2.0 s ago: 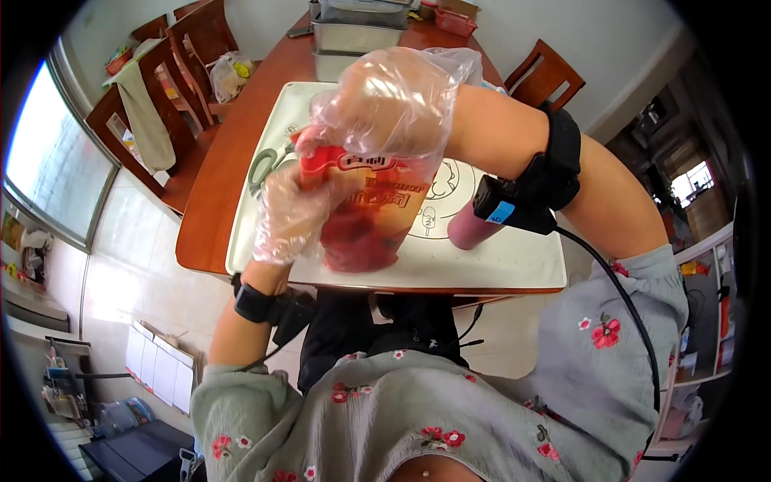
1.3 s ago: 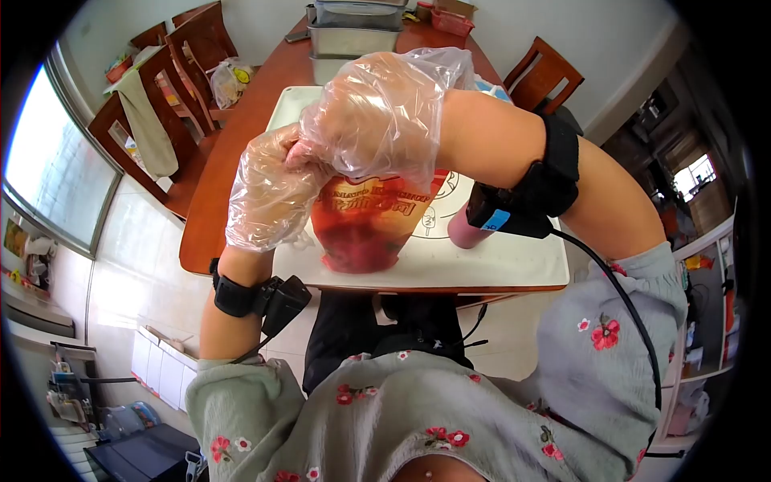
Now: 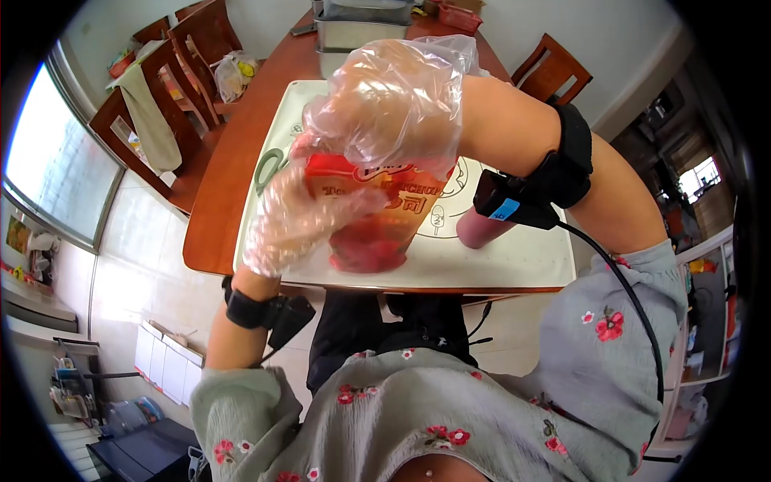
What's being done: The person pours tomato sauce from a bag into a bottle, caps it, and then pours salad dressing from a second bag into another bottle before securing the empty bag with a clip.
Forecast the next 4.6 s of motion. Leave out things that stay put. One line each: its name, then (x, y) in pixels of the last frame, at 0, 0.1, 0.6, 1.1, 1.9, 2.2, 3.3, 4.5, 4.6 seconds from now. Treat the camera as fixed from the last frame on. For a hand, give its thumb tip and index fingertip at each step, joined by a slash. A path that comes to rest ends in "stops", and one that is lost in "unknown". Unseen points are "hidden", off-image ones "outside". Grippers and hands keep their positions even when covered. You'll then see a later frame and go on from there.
red tomato sauce bag: (376, 211) (373, 212) (368, 202) (384, 205) (370, 206) (381, 208) (369, 200) (346, 210) (344, 209)
left hand: (374, 196)/(362, 163) (382, 177)/(362, 135) (372, 210)/(365, 191) (353, 145)/(357, 124) (337, 153)/(360, 132) (346, 145)/(375, 127) (323, 159)/(348, 128) (292, 180)/(273, 127) (342, 205)/(324, 152)
right hand: (325, 169)/(323, 140) (322, 162)/(314, 144) (291, 140)/(310, 112) (415, 168)/(410, 132) (379, 225)/(373, 209) (394, 160)/(390, 159) (402, 216)/(388, 194) (357, 124)/(357, 121) (352, 135)/(348, 128)

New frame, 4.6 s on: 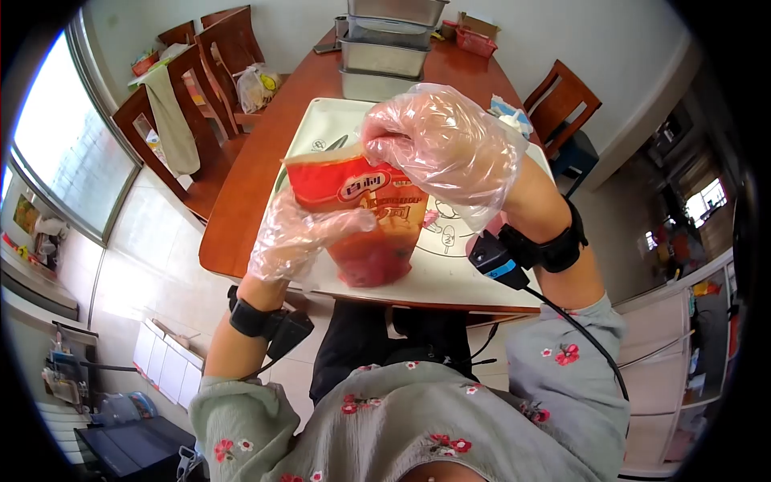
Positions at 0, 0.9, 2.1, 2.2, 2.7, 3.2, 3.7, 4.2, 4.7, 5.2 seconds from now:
red tomato sauce bag: (367, 217) (371, 216) (374, 217) (376, 221) (389, 215) (294, 201) (324, 169) (320, 180) (355, 178) (386, 144)
squeeze bottle of red sauce: (494, 225) (494, 225) (494, 225) (494, 225) (494, 225) (494, 225) (494, 225) (494, 225) (557, 215) (556, 215)
left hand: (366, 213)/(351, 165) (372, 211)/(365, 180) (369, 228)/(366, 202) (384, 209)/(382, 183) (382, 233)/(368, 190) (262, 201)/(264, 190) (293, 157)/(290, 159) (301, 172)/(278, 166) (332, 195)/(299, 158) (437, 237)/(436, 201)
right hand: (380, 151)/(376, 144) (389, 151)/(390, 143) (392, 157)/(382, 145) (385, 170)/(363, 152) (388, 156)/(389, 142) (534, 79)/(517, 91) (580, 182)/(570, 193) (526, 242)/(531, 199) (485, 254)/(517, 216) (485, 256)/(519, 218)

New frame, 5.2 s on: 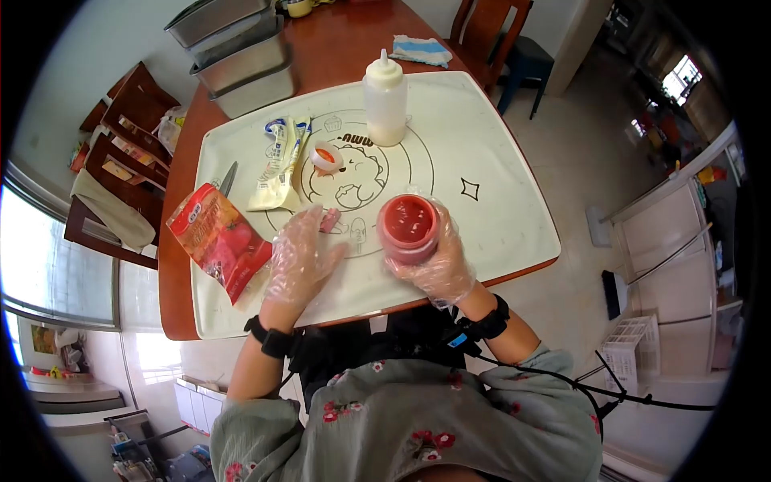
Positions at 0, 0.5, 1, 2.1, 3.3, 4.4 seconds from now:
squeeze bottle of red sauce: (408, 230) (417, 228) (414, 224) (374, 281) (381, 322) (376, 333)
translucent three-nozzle cap: (325, 157) (329, 157) (346, 177) (370, 235) (345, 302) (323, 306)
left hand: (339, 249)/(321, 211) (321, 164)/(315, 134) (353, 213)/(346, 133) (380, 297)/(365, 154) (324, 424)/(279, 102) (328, 397)/(322, 137)
right hand: (387, 262)/(415, 203) (391, 261)/(417, 202) (392, 255)/(423, 195) (370, 345)/(367, 234) (362, 385)/(344, 255) (369, 404)/(315, 266)

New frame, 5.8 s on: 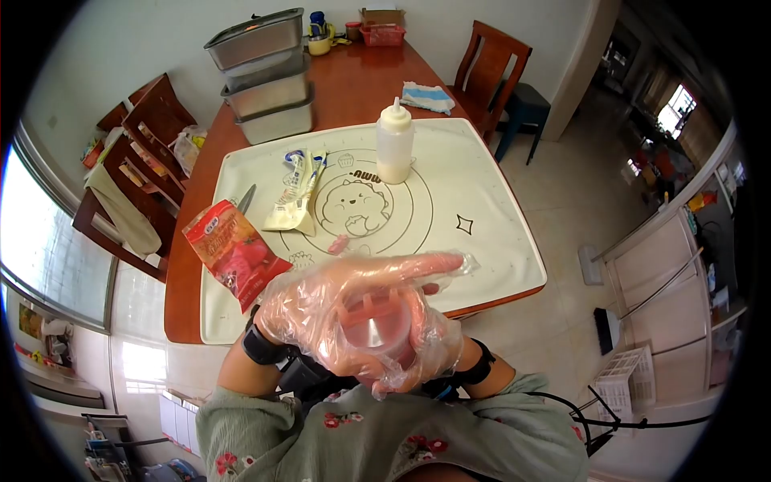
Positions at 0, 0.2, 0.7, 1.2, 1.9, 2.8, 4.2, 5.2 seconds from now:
squeeze bottle of red sauce: (385, 349) (394, 341) (451, 143) (445, 146) stops
translucent three-nozzle cap: (375, 323) (392, 299) (462, 113) (453, 117) stops
white squeeze bottle: (394, 148) (394, 148) (395, 144) (391, 156) (375, 330) (397, 277) (409, 263) (438, 246)
white single-nozzle cap: (395, 114) (395, 114) (395, 116) (378, 111) (336, 285) (370, 259) (377, 220) (374, 193)
left hand: (399, 382)/(439, 258) (404, 357)/(440, 221) (403, 157)/(367, 112) (408, 150)/(383, 115) (391, 328)/(382, 183) (378, 303)/(381, 226) (381, 258)/(375, 213) (381, 198)/(378, 173)
right hand: (374, 392)/(356, 307) (390, 370)/(379, 272) (436, 143)/(458, 114) (438, 168)/(487, 119) (381, 371)/(356, 314) (394, 315)/(405, 255) (401, 290)/(426, 247) (414, 275)/(441, 230)

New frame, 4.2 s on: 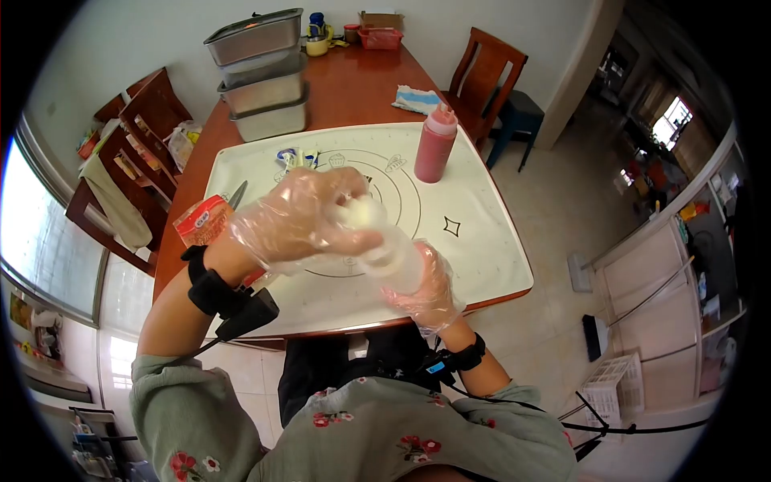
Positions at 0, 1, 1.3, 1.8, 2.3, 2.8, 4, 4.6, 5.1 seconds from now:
white squeeze bottle: (393, 260) (421, 247) (422, 248) (421, 249) (414, 252) (413, 243) hidden hidden hidden
white single-nozzle cap: (361, 214) (362, 193) stops
white and blue salad dressing bag: (296, 161) (296, 161) (296, 161) (296, 161) (285, 179) (274, 210) (290, 251) (317, 253) (282, 267)
left hand: (364, 251)/(360, 207) (369, 197)/(367, 172) (369, 195)/(366, 154) (308, 192)/(284, 178) (281, 179)/(275, 175) (271, 223)/(293, 193) (319, 293)/(297, 268) (287, 300)/(293, 304) (316, 305)/(313, 285)
right hand: (385, 287)/(410, 245) (399, 273)/(426, 229) (396, 270)/(426, 227) (393, 261)/(420, 221) (393, 266)/(420, 225) (388, 270)/(414, 228) (340, 242)/(339, 220) (409, 201)/(385, 196) (357, 208)/(335, 200)

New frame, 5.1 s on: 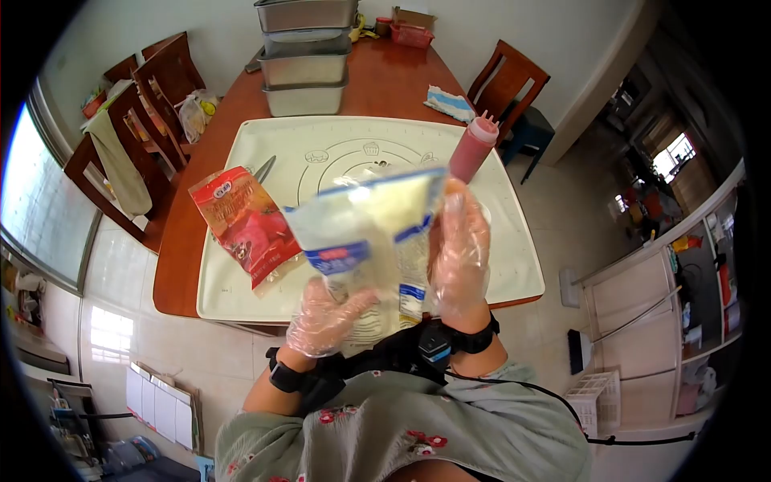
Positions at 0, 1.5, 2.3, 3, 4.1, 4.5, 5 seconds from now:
white and blue salad dressing bag: (373, 247) (373, 227) (329, 266) (335, 243) (348, 236) (346, 252) (344, 260)
left hand: (372, 291)/(365, 271) (328, 250)/(333, 241) (299, 256)/(306, 251) (303, 224)/(313, 220) (374, 333)/(381, 299) (348, 332)/(372, 314) (334, 333)/(357, 317)
right hand: (454, 198)/(425, 186) (413, 254)/(411, 247) (364, 251)/(372, 233) (381, 216)/(375, 203) (353, 212)/(361, 207) (367, 185)/(368, 198) (373, 257)/(383, 226)

